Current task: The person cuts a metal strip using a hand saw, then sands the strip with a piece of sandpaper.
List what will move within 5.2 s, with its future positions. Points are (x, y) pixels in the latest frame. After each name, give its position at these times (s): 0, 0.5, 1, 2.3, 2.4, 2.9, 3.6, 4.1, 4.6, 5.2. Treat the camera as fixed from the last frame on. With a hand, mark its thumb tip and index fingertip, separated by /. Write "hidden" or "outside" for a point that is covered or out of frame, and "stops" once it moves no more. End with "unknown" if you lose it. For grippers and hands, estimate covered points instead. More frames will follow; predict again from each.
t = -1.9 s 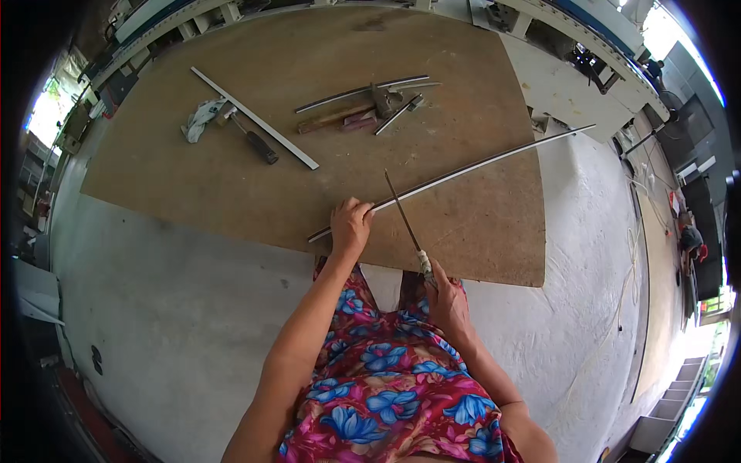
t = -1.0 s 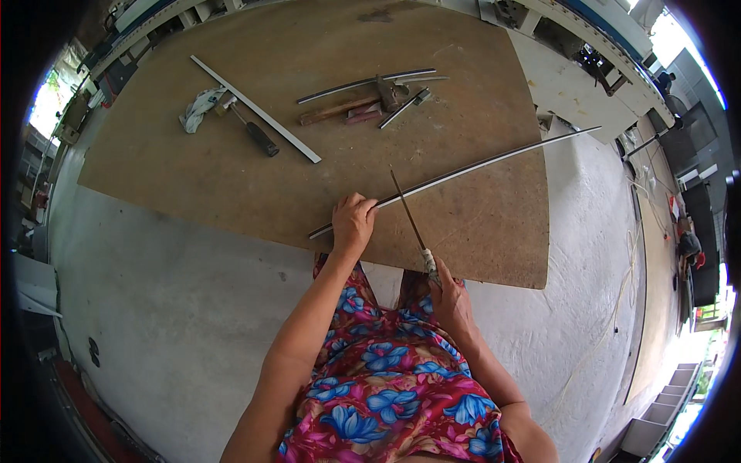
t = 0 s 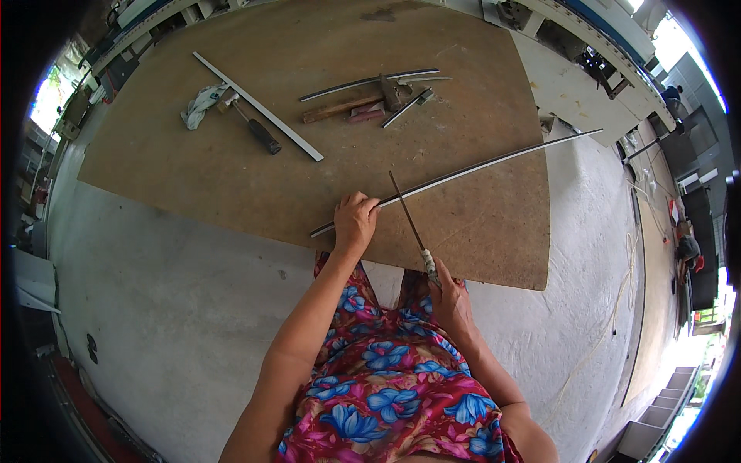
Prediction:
hand saw with wrapped handle: (416, 233) (409, 219) (403, 202) (439, 246) (436, 242) (416, 236) (413, 240) (413, 240) (409, 241) (396, 216)
long metal strip: (459, 175) (458, 174) (460, 175) (460, 174) (463, 174) (470, 170) (475, 166) stops
left hand: (377, 209)/(375, 201) (376, 209)/(375, 201) (378, 210)/(377, 203) (373, 209)/(371, 200) (365, 213)/(362, 202) (380, 206)/(377, 196) (351, 197)/(351, 189) (376, 203)/(374, 188) (381, 199)/(380, 195) (376, 199)/(376, 199)
right hand: (434, 288)/(437, 261) (427, 272)/(431, 245) (418, 253)/(423, 226) (449, 307)/(454, 280) (447, 301)/(452, 275) (433, 294)/(438, 267) (428, 294)/(433, 267) (428, 295)/(433, 268) (425, 296)/(430, 267) (414, 262)/(417, 235)

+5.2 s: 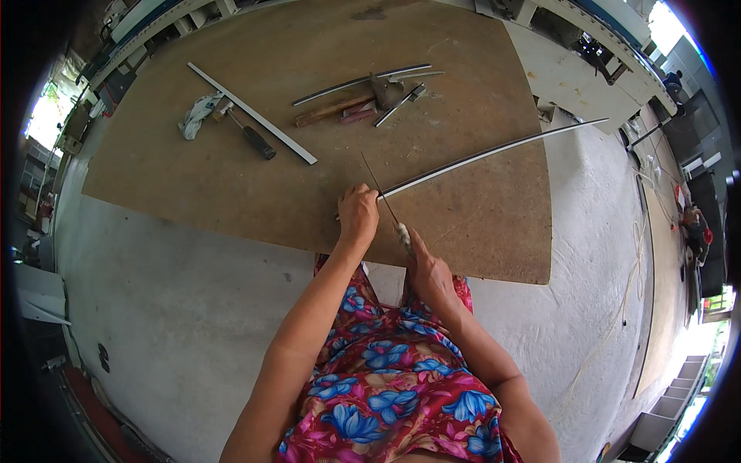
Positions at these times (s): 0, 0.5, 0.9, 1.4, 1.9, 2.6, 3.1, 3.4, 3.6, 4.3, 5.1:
hand saw with wrapped handle: (393, 214) (395, 221) (391, 214) (406, 240) (382, 194) (387, 196) (402, 235) (384, 193) (401, 193) (398, 221) (400, 229)
right hand: (412, 260)/(415, 233) (415, 272)/(418, 241) (414, 267)/(412, 227) (425, 291)/(427, 255) (401, 234)/(399, 201) (410, 244)/(405, 209) (425, 290)/(426, 252) (402, 233)/(402, 202) (413, 244)/(420, 208) (415, 268)/(418, 236) (420, 279)/(419, 247)

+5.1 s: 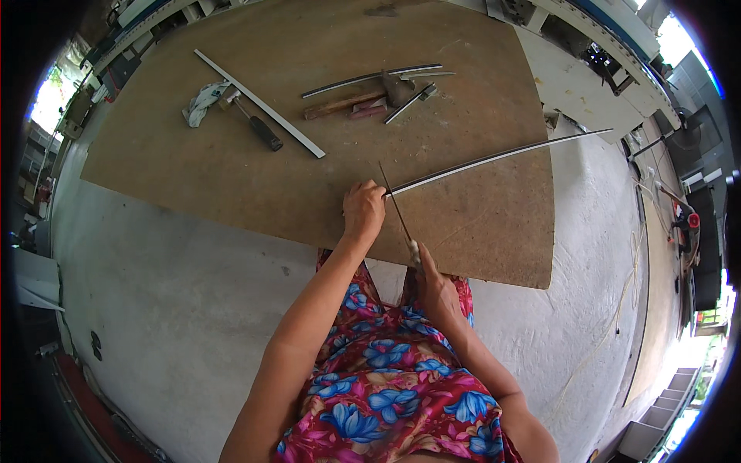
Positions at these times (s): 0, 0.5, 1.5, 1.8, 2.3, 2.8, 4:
hand saw with wrapped handle: (405, 228) (389, 190) (412, 243) (415, 240) (411, 228) (410, 227) (380, 241)
left hand: (380, 197)/(380, 192) (382, 197)/(381, 193) (379, 196)/(380, 191) (379, 196)/(379, 190) (367, 205)/(366, 192) (345, 215)/(342, 208) (357, 215)/(353, 212)
right hand: (423, 279)/(424, 246) (406, 233)/(409, 201) (428, 294)/(433, 261) (433, 293)/(436, 262) (427, 278)/(432, 247) (426, 279)/(430, 248) (401, 291)/(401, 258)

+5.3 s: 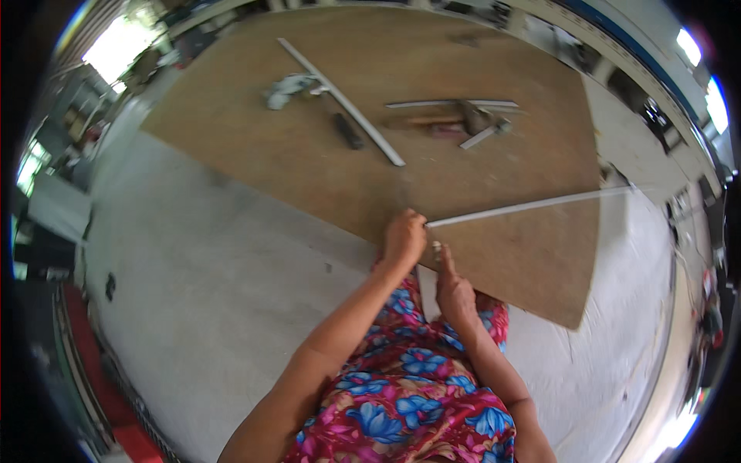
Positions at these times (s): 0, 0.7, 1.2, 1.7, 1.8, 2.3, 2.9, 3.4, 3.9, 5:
hand saw with wrapped handle: (433, 235) (431, 226) (435, 235) (444, 257) (440, 243) (438, 262) (436, 244) (435, 249) (434, 252) (422, 221)
right hand: (442, 282)/(446, 248) (444, 271)/(447, 239) (446, 279)/(450, 246) (456, 305)/(462, 273) (452, 289)/(456, 258) (451, 313)/(460, 279) (446, 291)/(455, 261) (443, 298)/(453, 264) (443, 303)/(454, 269) (433, 265)/(438, 237)

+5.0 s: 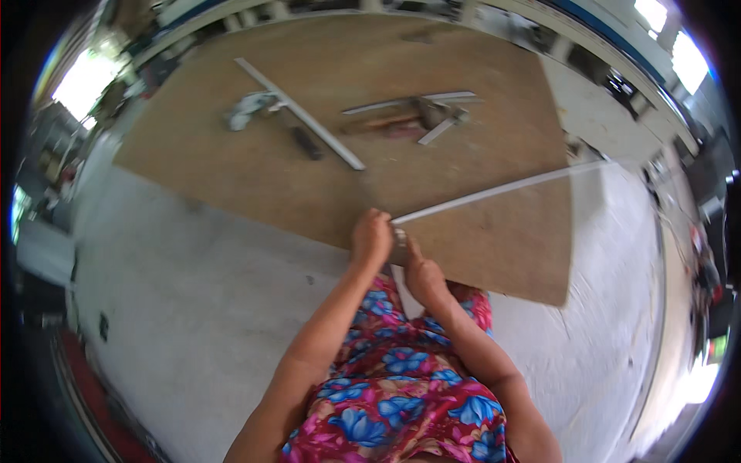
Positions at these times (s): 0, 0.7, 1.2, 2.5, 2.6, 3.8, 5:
hand saw with wrapped handle: (394, 222) (403, 219) (430, 268) (470, 228) (471, 229) (475, 217) (470, 234)
long metal strip: (486, 193) (500, 194) (503, 192) (468, 196) stops
left hand: (384, 223)/(386, 222) (394, 224)/(396, 222) (395, 222)/(395, 222) (354, 225)/(349, 214) (362, 224)/(355, 213) outside/(549, 132) (255, 263)/(250, 144)
right hand: (410, 264)/(412, 236) (421, 262)/(421, 234) (447, 312)/(450, 280) (478, 277)/(482, 253) (478, 276)/(483, 252) (490, 195)/(491, 176) (473, 279)/(477, 260)

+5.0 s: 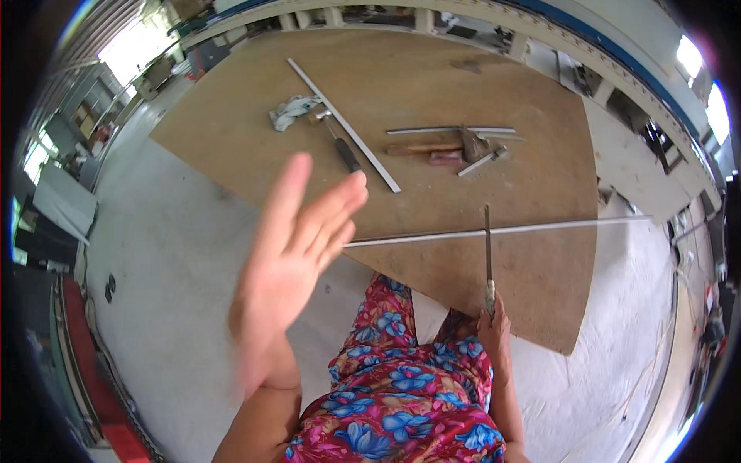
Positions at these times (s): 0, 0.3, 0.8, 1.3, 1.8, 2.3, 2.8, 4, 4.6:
left hand: (290, 273)/(295, 153) (373, 301)/(360, 307) (365, 329)/(364, 316) (396, 297)/(401, 229) (449, 449)/(486, 234) outside/(503, 236) outside/(416, 184) (366, 344)/(369, 301) (372, 371)/(481, 257)

